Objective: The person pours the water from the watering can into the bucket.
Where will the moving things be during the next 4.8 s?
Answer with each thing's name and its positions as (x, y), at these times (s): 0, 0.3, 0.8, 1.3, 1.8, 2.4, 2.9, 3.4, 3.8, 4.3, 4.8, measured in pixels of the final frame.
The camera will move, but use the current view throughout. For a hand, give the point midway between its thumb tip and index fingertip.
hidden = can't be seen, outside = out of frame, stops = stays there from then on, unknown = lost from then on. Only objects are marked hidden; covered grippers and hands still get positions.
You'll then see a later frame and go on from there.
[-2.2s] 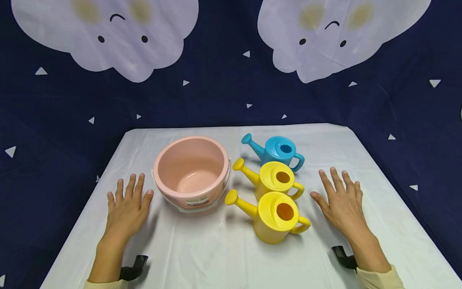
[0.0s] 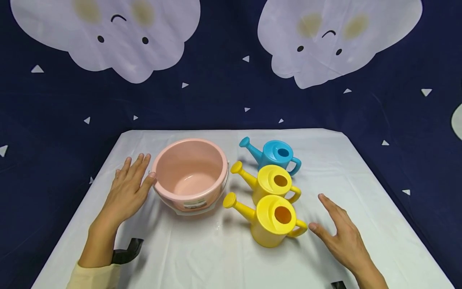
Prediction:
right hand: (315, 210) (311, 215) (307, 221) (303, 225) (298, 227) stops

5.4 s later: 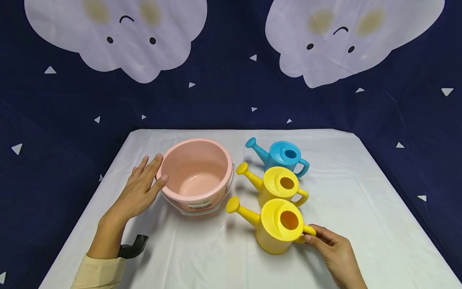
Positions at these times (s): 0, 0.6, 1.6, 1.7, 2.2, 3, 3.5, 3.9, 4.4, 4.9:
yellow watering can: (279, 227) (281, 225) (284, 223) (284, 222) (286, 214) (288, 196) (283, 180) (278, 170) (269, 160) (261, 149)
right hand: (305, 230) (307, 227) (312, 222) (314, 221) (318, 214) (323, 193) (316, 176) (309, 165) (300, 154) (290, 140)

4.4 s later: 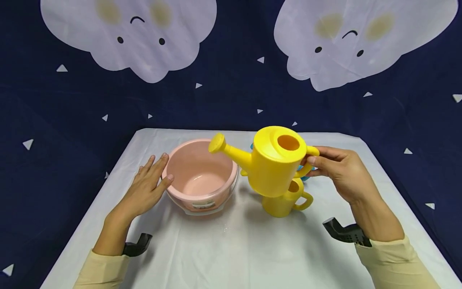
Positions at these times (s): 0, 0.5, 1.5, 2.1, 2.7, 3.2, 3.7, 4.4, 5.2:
yellow watering can: (275, 162) (267, 151) (263, 155) (259, 146) (258, 145) (256, 143) stops
right hand: (306, 156) (296, 142) (287, 133) (283, 126) (280, 123) (278, 120) (276, 118) (272, 118) (268, 117)

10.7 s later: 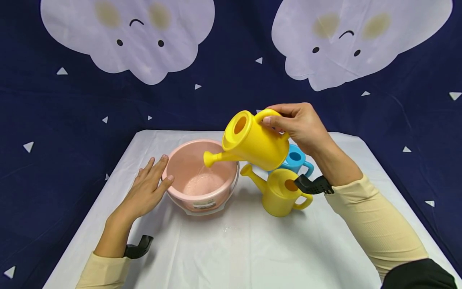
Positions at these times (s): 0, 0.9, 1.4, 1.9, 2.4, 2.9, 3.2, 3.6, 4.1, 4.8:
right hand: (264, 117) (262, 119) (261, 119) (260, 118) (260, 119) (261, 119) (260, 119) (260, 120) (259, 121) (256, 124)

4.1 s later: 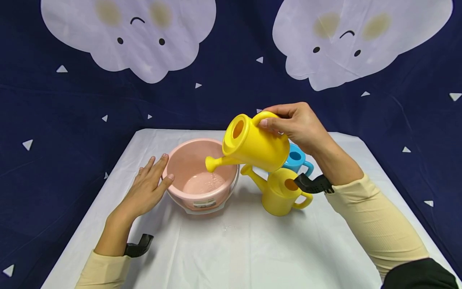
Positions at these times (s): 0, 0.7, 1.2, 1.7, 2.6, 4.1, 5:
right hand: (261, 120) (257, 122) (257, 123) (257, 123) (252, 121) (250, 123) (258, 118)

